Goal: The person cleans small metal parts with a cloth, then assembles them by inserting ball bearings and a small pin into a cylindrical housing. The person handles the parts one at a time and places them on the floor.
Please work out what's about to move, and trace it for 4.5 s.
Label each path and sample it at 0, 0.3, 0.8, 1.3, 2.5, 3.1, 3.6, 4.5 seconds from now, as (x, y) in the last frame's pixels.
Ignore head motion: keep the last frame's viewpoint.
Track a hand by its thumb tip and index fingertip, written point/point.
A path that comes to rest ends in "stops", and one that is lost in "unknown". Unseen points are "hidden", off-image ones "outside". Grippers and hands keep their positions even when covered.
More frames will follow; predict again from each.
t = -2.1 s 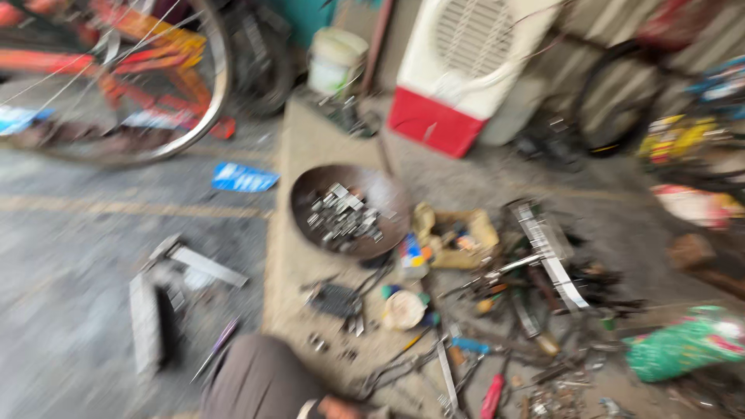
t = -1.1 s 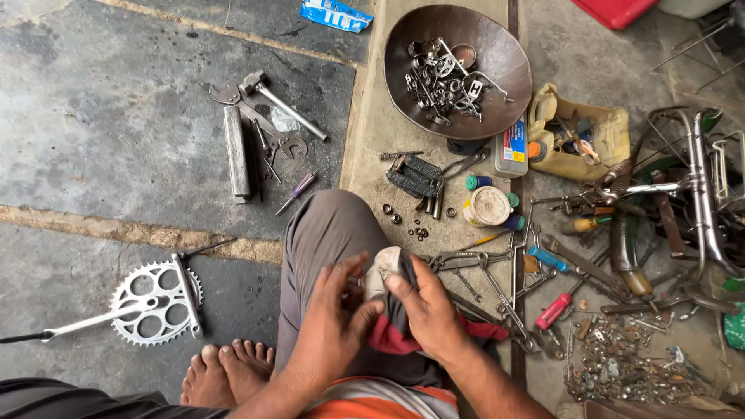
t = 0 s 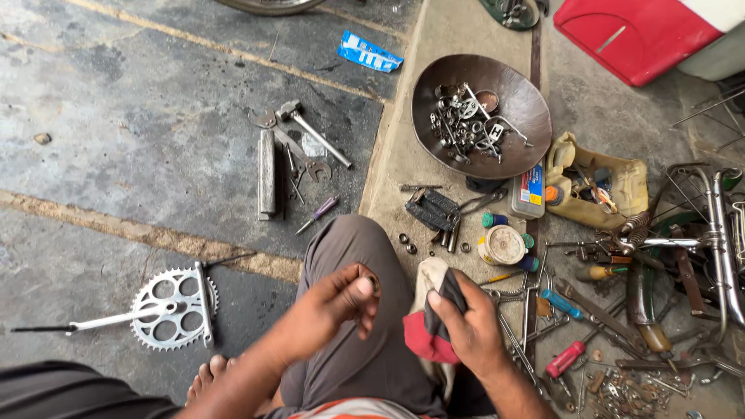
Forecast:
red, grey and beige cloth: (433, 320) (387, 323) (450, 340) (722, 374) (505, 185) (518, 213) (546, 227) (484, 244)
left hand: (370, 288)/(375, 300) (369, 300)/(368, 327) (358, 324)/(364, 302) (264, 124)/(264, 111) unknown
right hand: (421, 301)/(417, 278) (396, 337)/(379, 314) (460, 308)/(449, 287) outside (481, 118)/(482, 102) (536, 166)/(554, 156) (574, 181)/(584, 168) (420, 294)/(407, 276)

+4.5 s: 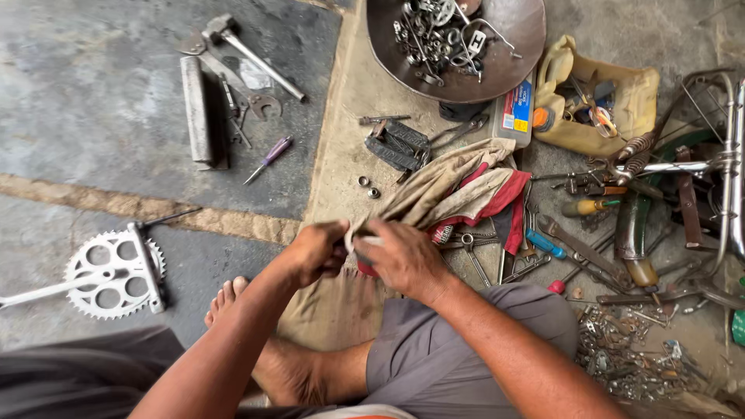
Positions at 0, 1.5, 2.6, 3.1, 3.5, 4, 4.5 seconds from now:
red, grey and beige cloth: (448, 196) outside (398, 324) (459, 346) (472, 345) (403, 319) (468, 357)
small steel bearing cup: hidden hidden (355, 239) (360, 220) (365, 206) stops
left hand: (345, 221)/(345, 237) (331, 206)/(331, 212) (357, 228)/(363, 227) (363, 201)/(372, 190) (424, 188)/(423, 189) (364, 246)/(369, 238) (339, 262)/(341, 273)
right hand: (376, 258)/(359, 240) outside (386, 264)/(379, 252) (378, 283)/(381, 274) (376, 293)/(382, 292) (391, 263)/(388, 241) (371, 301)/(355, 278)

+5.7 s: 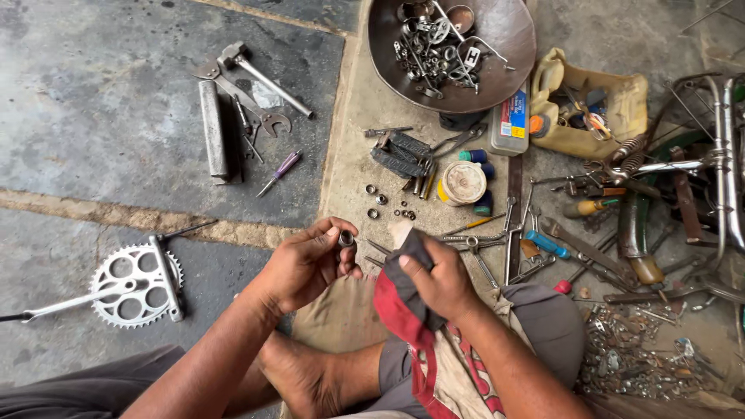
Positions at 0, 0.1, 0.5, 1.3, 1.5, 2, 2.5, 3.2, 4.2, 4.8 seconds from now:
red, grey and beige cloth: (431, 332) (426, 339) (458, 359) (432, 333) (436, 332) (433, 327) (478, 335) (481, 349) (466, 347) (458, 351)
small steel bearing cup: (346, 239) (346, 245) hidden hidden hidden (362, 203) stops
black rubber bicycle pedal: (399, 158) (399, 158) (399, 158) (399, 158) (411, 159) (407, 138) hidden hidden (322, 246) (369, 282)
left hand: (336, 230)/(354, 233) (335, 233)/(353, 245) (354, 252)/(360, 266) (367, 198)/(365, 184) (403, 185)/(404, 169) (402, 149)/(397, 134) (352, 280)/(347, 258) (353, 284)/(345, 273) (331, 264)/(322, 246) (383, 312)/(368, 251)
right hand: (403, 260)/(399, 241) (396, 277)/(392, 249) (381, 298)/(365, 273) (406, 281)/(406, 269) (401, 284)/(400, 276) (408, 273)/(405, 260) (367, 312)/(362, 278) (360, 309)/(353, 268) (366, 325)/(365, 301) (393, 276)/(392, 269)

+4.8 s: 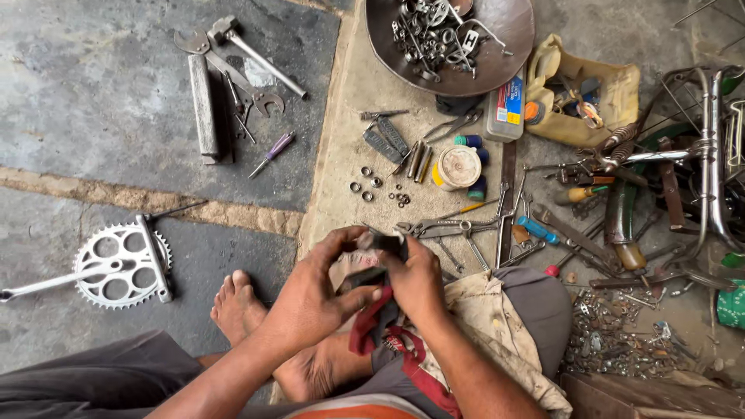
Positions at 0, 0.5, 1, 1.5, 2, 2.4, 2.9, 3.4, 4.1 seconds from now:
red, grey and beige cloth: (448, 332) (437, 342) (469, 331) (427, 331) (440, 348) (441, 324) (453, 324) (429, 317) (429, 324)
black rubber bicycle pedal: (363, 262) (324, 303) (322, 293) (285, 267) (305, 288) (304, 279) (313, 269) (325, 280) (300, 212)
left hand: (376, 292)/(362, 232) (359, 258)/(364, 243) (347, 243)/(359, 235) (315, 220)/(332, 213) (334, 250)/(361, 256) (334, 238)/(351, 246) (336, 226)/(358, 231) (350, 251)/(361, 257) (304, 196)/(298, 183)
right hand: (385, 259)/(384, 252) (374, 278)/(359, 268) (359, 303)/(353, 278) (412, 273)/(412, 260) (365, 321)/(353, 302) (378, 357)/(357, 342) (370, 301)/(363, 282) (412, 246)/(404, 228) (396, 274)/(403, 258)

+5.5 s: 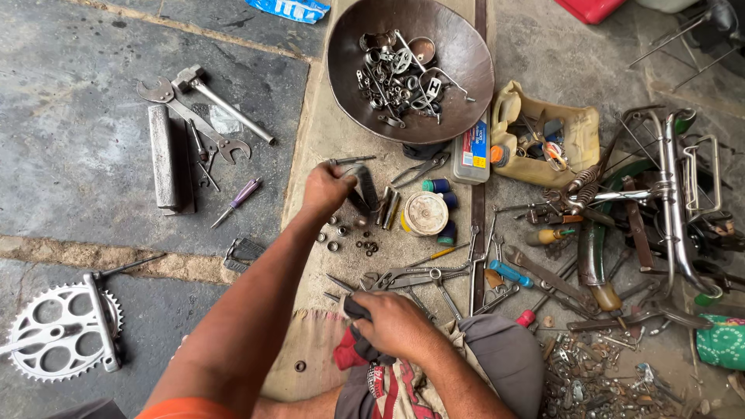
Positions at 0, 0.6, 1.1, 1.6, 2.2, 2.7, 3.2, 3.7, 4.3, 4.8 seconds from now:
red, grey and beige cloth: (396, 372) (389, 359) (445, 400) (449, 399) (429, 399) (439, 394) (441, 405) (438, 403) (390, 381) (393, 391)
black rubber bicycle pedal: (359, 189) (336, 280) (337, 305) (341, 307) (335, 309) (345, 288) (348, 292) (330, 298) (326, 286) (357, 306)
left hand: (356, 179)/(343, 177) (352, 290)/(334, 287) (352, 306)/(351, 293) (347, 310)/(341, 296) (342, 310)/(333, 299) (340, 298)/(331, 288) (342, 299)/(341, 288) (348, 310)/(350, 288) (334, 296)/(327, 285) (356, 306)/(358, 271)
right hand: (358, 325)/(358, 305) (410, 296)/(410, 275) (358, 345)/(356, 295) (355, 340)/(355, 289) (354, 330)/(359, 292) (346, 341)/(339, 306) (348, 338)/(339, 297) (355, 331)/(349, 292) (382, 309)/(384, 281) (377, 302)/(372, 289)

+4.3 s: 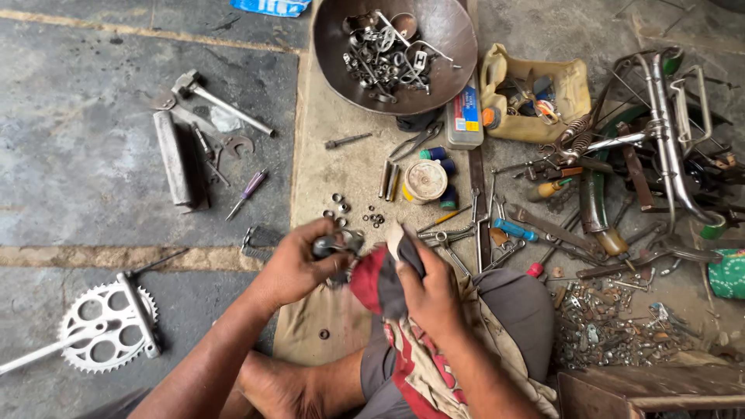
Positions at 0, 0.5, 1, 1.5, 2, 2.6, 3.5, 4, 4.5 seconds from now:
red, grey and beige cloth: (407, 332) (412, 342) (409, 360) (415, 365) (408, 349) (409, 344) (437, 350) (450, 344) (446, 349)
black rubber bicycle pedal: (338, 250) (369, 267) (360, 255) (360, 265) (354, 252) (381, 260) (327, 230) (343, 250) (326, 233)
left hand: (347, 261)/(339, 251) (368, 269)/(366, 238) (357, 249)/(353, 213) (354, 266)/(362, 222) (346, 257)/(345, 205) (359, 292)/(379, 259) (347, 244)/(355, 229) (348, 249)/(356, 215) (350, 237)/(353, 216)
right hand: (393, 268)/(392, 244) (387, 264)/(382, 254) (375, 269)/(374, 268) (366, 281)/(361, 284) (391, 260)/(387, 267) (413, 245)/(398, 256) (363, 287)/(366, 266) (372, 289)/(381, 277) (352, 295)/(352, 258)

